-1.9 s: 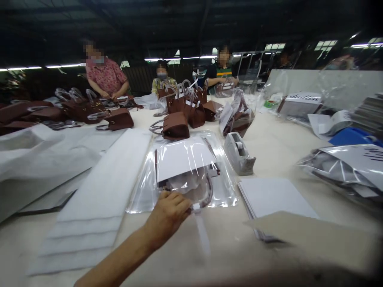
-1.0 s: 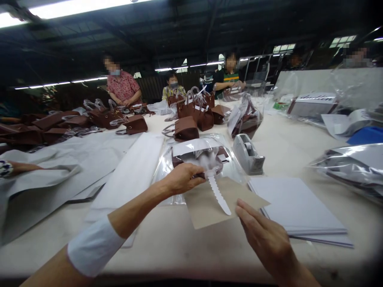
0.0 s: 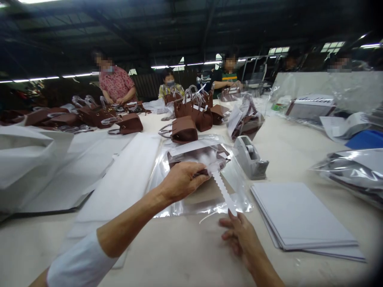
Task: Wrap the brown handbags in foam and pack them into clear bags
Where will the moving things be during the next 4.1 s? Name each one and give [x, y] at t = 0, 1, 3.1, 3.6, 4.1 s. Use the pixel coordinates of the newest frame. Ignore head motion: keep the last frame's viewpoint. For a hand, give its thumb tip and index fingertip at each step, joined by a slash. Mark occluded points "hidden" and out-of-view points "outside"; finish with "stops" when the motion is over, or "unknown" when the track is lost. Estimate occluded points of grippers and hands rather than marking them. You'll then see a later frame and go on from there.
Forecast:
brown handbag in clear plastic bag: [200, 159] [199, 159] [259, 127] hidden hidden
left hand: [208, 177]/[210, 178] [201, 171]/[196, 172] [249, 110]/[247, 111] [176, 132]/[174, 130] [181, 131]/[178, 131]
right hand: [231, 210]/[230, 214] [208, 171]/[207, 181] unknown

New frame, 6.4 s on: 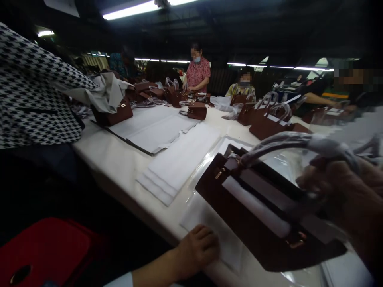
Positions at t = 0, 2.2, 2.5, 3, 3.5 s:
brown handbag with wrapped handles: [269, 211] [223, 179] stops
white foam sheet: [212, 227] [232, 162] [234, 138] [233, 135] [229, 137]
right hand: [311, 170]/[298, 168] [257, 133]/[255, 132] [252, 119]/[244, 119] [246, 133]/[239, 132] [242, 126]/[241, 112]

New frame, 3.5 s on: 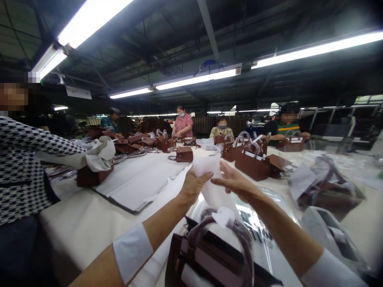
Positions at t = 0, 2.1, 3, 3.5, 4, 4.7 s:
brown handbag with wrapped handles: [215, 261] outside outside [242, 283] [242, 283] [233, 282]
white foam sheet: [212, 183] outside [238, 216] [249, 227] [264, 240] [240, 270]
right hand: [212, 180]/[211, 165] [246, 255]/[246, 234] [244, 242]/[252, 254] unknown

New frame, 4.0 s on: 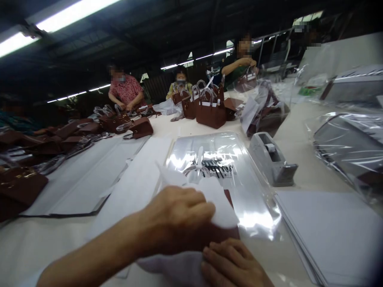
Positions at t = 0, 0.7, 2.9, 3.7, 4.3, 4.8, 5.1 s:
brown handbag with wrapped handles: [197, 230] [189, 235] [183, 234] [183, 234] [183, 234] [191, 239] [196, 241]
white foam sheet: [200, 195] [187, 229] [179, 223] [183, 224] [181, 242] [182, 236] [181, 235]
left hand: [212, 223]/[205, 219] [199, 282]/[211, 270] outside outside outside [140, 260]/[139, 261] [148, 259]/[148, 255]
right hand: [212, 272]/[204, 268] [227, 264]/[230, 270] outside outside [135, 252]/[154, 198] [157, 225]/[163, 204] [149, 261]/[142, 235]

